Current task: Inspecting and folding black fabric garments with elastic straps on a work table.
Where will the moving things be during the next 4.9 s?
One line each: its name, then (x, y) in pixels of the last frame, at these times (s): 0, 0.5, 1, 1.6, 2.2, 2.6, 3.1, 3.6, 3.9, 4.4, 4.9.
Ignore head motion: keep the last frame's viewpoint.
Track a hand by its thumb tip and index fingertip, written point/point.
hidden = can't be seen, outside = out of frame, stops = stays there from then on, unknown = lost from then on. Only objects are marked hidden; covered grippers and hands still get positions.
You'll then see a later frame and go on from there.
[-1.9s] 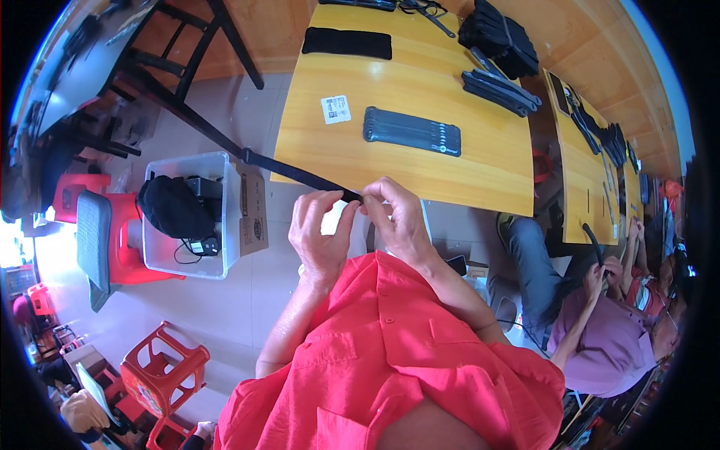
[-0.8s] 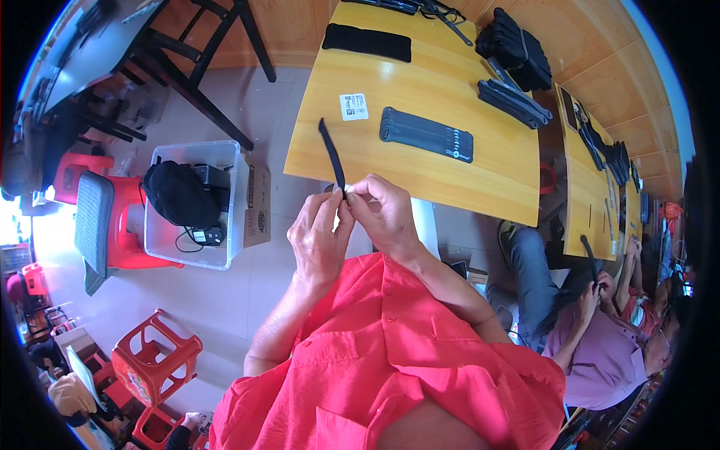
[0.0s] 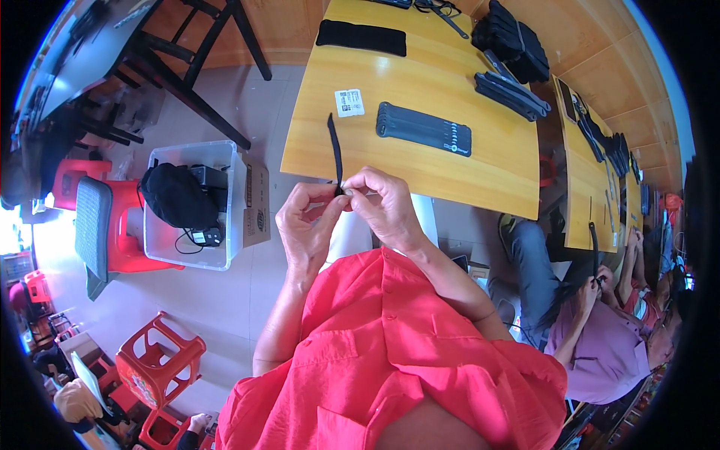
black hook-and-loop strap: (336, 152) (352, 152) (304, 180) (361, 170) (253, 133) (298, 77) (331, 113) stops
black hook-and-loop strap: (336, 152) (351, 152) (304, 180) (426, 153) (543, 187) (494, 228) (482, 225) (450, 228) (427, 202) (419, 157) (418, 153)
left hand: (341, 198)/(336, 189) (324, 194)/(326, 195) (335, 191)/(336, 194) (315, 176)/(318, 180) (204, 143)/(209, 147) (246, 102)/(251, 97) (297, 153)/(294, 153) (442, 238)/(440, 229) (386, 200)/(388, 206) (374, 147)/(370, 147) (366, 144)/(368, 141)
right hand: (350, 192)/(347, 191) (342, 202)/(346, 194) (347, 192)/(347, 179) (465, 139)/(455, 149) (584, 187)/(574, 195) (529, 199)/(528, 211) (514, 213)/(508, 214) (479, 231)/(477, 220) (482, 209)/(481, 203) (465, 169)/(467, 171) (465, 164)/(465, 166)

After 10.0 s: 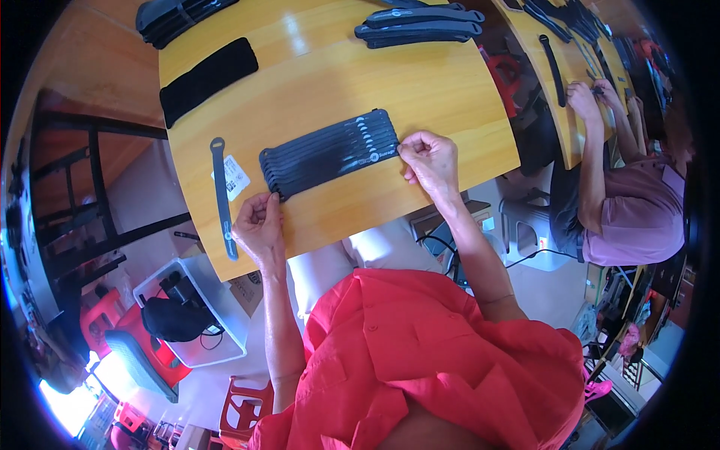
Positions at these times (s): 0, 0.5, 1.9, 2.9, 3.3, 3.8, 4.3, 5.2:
left hand: (272, 195)/(271, 197) (274, 192)/(273, 193) (273, 192)/(273, 197) (273, 189)/(271, 193) (272, 184)/(270, 191) (285, 202)/(275, 189) (374, 214)/(330, 166) (235, 214)/(209, 212)
right hand: (401, 148)/(400, 148) (403, 145)/(402, 147) (402, 146)/(401, 148) (401, 143)/(401, 147) (399, 138)/(401, 141) (407, 143)/(406, 141) (364, 194)/(364, 153) (384, 172)/(389, 143)

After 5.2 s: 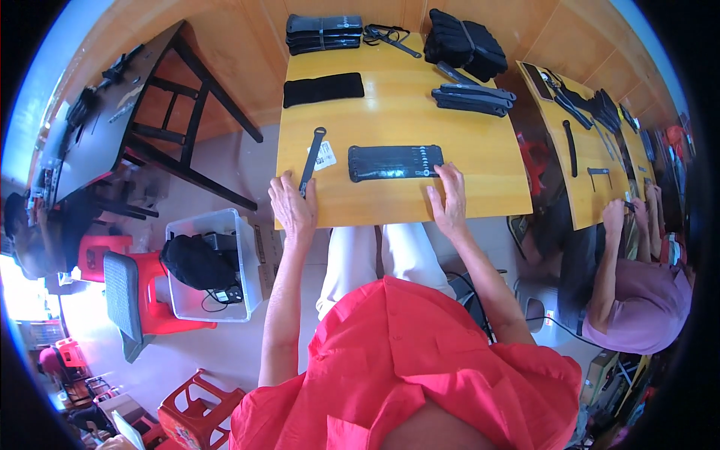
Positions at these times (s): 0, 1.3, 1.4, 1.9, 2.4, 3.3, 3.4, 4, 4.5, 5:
black hook-and-loop strap: (311, 161) (373, 217) (376, 215) (391, 210) (396, 183) stops
left hand: (310, 185)/(292, 175) (335, 207)/(337, 202) (331, 206)/(335, 202) (338, 209)/(341, 205) (346, 184)/(347, 186) stops
right hand: (430, 188)/(438, 168) (420, 228)/(415, 224) (425, 225)/(421, 221) (442, 211)/(441, 208) (446, 183)/(445, 184) stops

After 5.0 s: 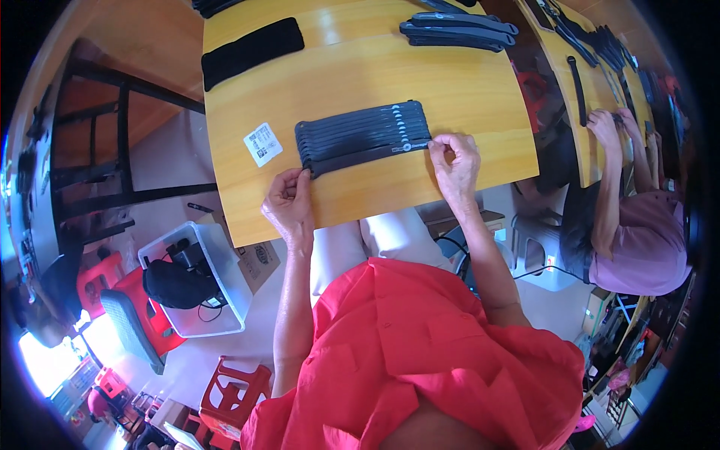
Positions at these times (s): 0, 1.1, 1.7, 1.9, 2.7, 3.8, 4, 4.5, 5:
right hand: (432, 145)/(436, 145) (431, 144)/(434, 146) (431, 143)/(434, 145) (430, 142)/(434, 144) (431, 141)/(435, 144) (431, 138)/(432, 141) (431, 136)/(433, 138) (389, 145)/(408, 103) unknown

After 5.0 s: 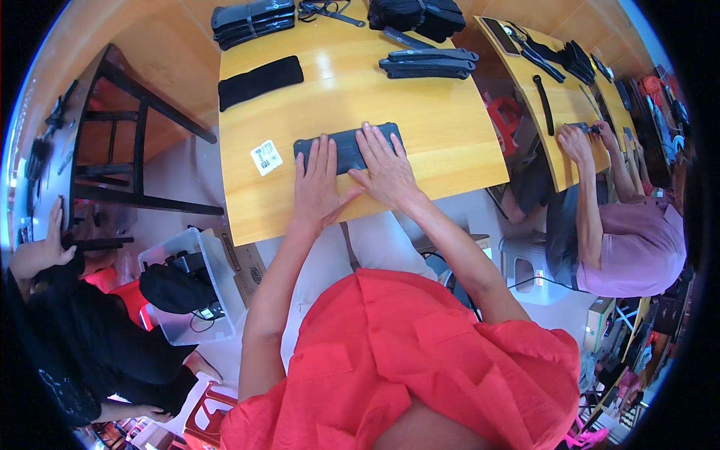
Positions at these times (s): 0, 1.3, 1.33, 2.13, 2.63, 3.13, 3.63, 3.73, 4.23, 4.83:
sheet of overlapping black straps: (348, 150) (348, 150) (348, 150) (349, 146) (351, 148) (428, 110) (488, 129) (456, 133) (338, 190) (349, 190)

